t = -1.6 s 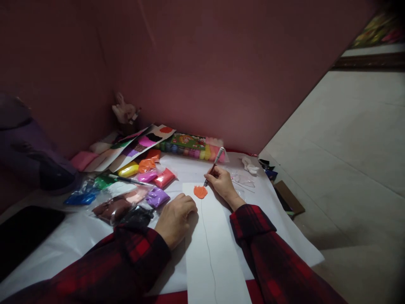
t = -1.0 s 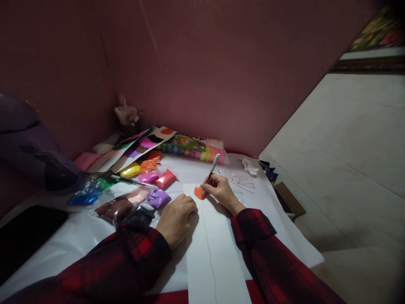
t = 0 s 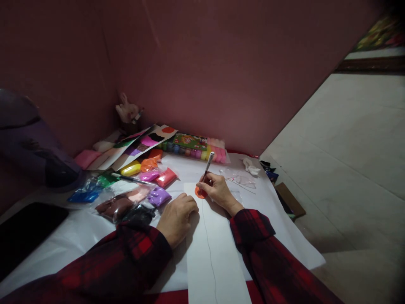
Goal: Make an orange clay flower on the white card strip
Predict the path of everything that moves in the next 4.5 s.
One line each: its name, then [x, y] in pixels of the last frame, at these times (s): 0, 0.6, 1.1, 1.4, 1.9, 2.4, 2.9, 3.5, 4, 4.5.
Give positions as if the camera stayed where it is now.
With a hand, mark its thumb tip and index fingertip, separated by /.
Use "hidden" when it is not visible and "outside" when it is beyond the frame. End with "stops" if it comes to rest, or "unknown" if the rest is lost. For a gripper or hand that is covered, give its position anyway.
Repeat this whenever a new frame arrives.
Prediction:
small metal fork: [206, 171] [207, 171] [204, 168] [205, 168] [215, 165] [215, 170] [209, 169] [208, 167] [215, 168] [207, 171]
right hand: [198, 183]/[201, 186] [198, 182]/[200, 183] [196, 180]/[198, 181] [197, 177]/[199, 180] [205, 171]/[206, 174] [206, 177]/[208, 180] [201, 180]/[203, 181] [201, 175]/[203, 177] [204, 175]/[206, 177] [197, 182]/[200, 184]

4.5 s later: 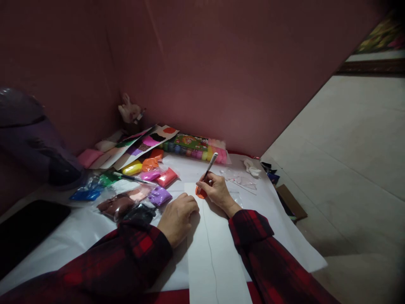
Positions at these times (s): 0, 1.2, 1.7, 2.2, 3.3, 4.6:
small metal fork: [208, 171] [206, 167] [215, 166] [213, 173] [211, 168] [217, 168]
left hand: [186, 214]/[199, 217] [187, 213]/[199, 218] [187, 212]/[199, 218] [187, 212]/[199, 218] [187, 213]/[199, 218] [205, 221]/[203, 221]
right hand: [198, 182]/[201, 184] [198, 177]/[200, 179] [205, 171]/[207, 174] [204, 183]/[207, 185] [203, 178]/[206, 180] [207, 177]/[210, 179]

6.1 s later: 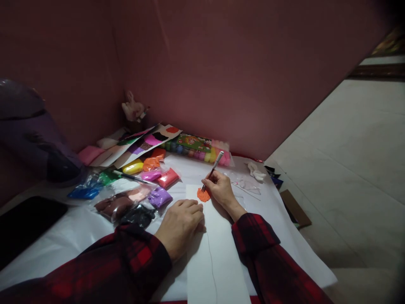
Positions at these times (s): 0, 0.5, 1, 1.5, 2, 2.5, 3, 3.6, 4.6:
small metal fork: [212, 171] [211, 169] [222, 172] [218, 171] [215, 169] [221, 168] [216, 171] [217, 168] [229, 183]
right hand: [203, 179]/[206, 181] [203, 176]/[205, 179] [212, 175]/[214, 178] [209, 179]/[211, 181] [207, 177]/[208, 179] [210, 174]/[212, 177] [208, 179]/[211, 182] [208, 176]/[210, 179] [212, 186]/[214, 190]

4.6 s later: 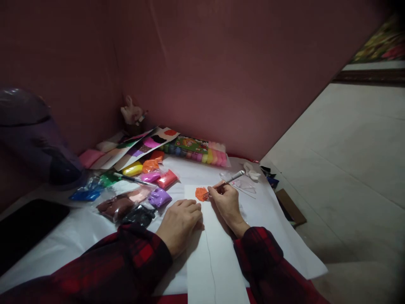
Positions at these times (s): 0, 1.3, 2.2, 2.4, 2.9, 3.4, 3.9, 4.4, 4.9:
small metal fork: [226, 182] [224, 183] [229, 181] [226, 180] [222, 180] [222, 178] [219, 172] [224, 173] [220, 175]
right hand: [210, 186]/[212, 190] [213, 187]/[215, 192] [216, 183]/[217, 188] [212, 183]/[214, 189] [210, 185]/[211, 190] [212, 183]/[214, 186] [210, 181]/[212, 183] [212, 176]/[214, 180] [207, 180]/[210, 183]

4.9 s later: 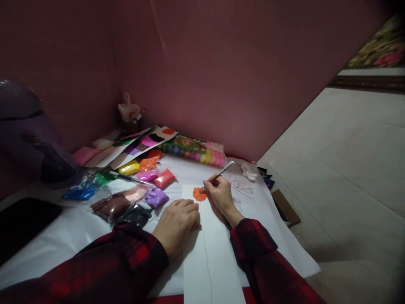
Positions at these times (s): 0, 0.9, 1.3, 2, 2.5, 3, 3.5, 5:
small metal fork: [218, 176] [216, 173] [217, 173] [215, 174] [213, 171] [214, 171] [217, 173] [183, 182]
left hand: [202, 223]/[199, 225] [201, 223]/[198, 224] [201, 222]/[199, 225] [201, 222]/[199, 224] [200, 222]/[199, 223] [201, 222]/[198, 224] [201, 221]/[199, 224] [193, 190]/[191, 194]
right hand: [205, 181]/[208, 183] [207, 179]/[208, 182] [208, 178]/[210, 181] [204, 179]/[206, 182] [204, 178]/[206, 181] [205, 177]/[206, 180] [207, 176]/[207, 179] [196, 196]/[191, 183]

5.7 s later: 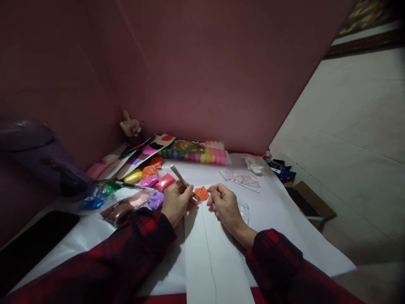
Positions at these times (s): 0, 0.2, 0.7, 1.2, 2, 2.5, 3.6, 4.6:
small metal fork: [184, 182] [184, 182] [184, 183] [184, 182] [181, 180] [181, 180] [181, 178] [186, 173]
left hand: [196, 183]/[192, 188] [196, 184]/[192, 187] [197, 183]/[193, 188] [197, 184]/[194, 190] [190, 182]/[189, 184] [194, 180]/[192, 186] [190, 179]/[190, 181] [195, 176]/[195, 178]

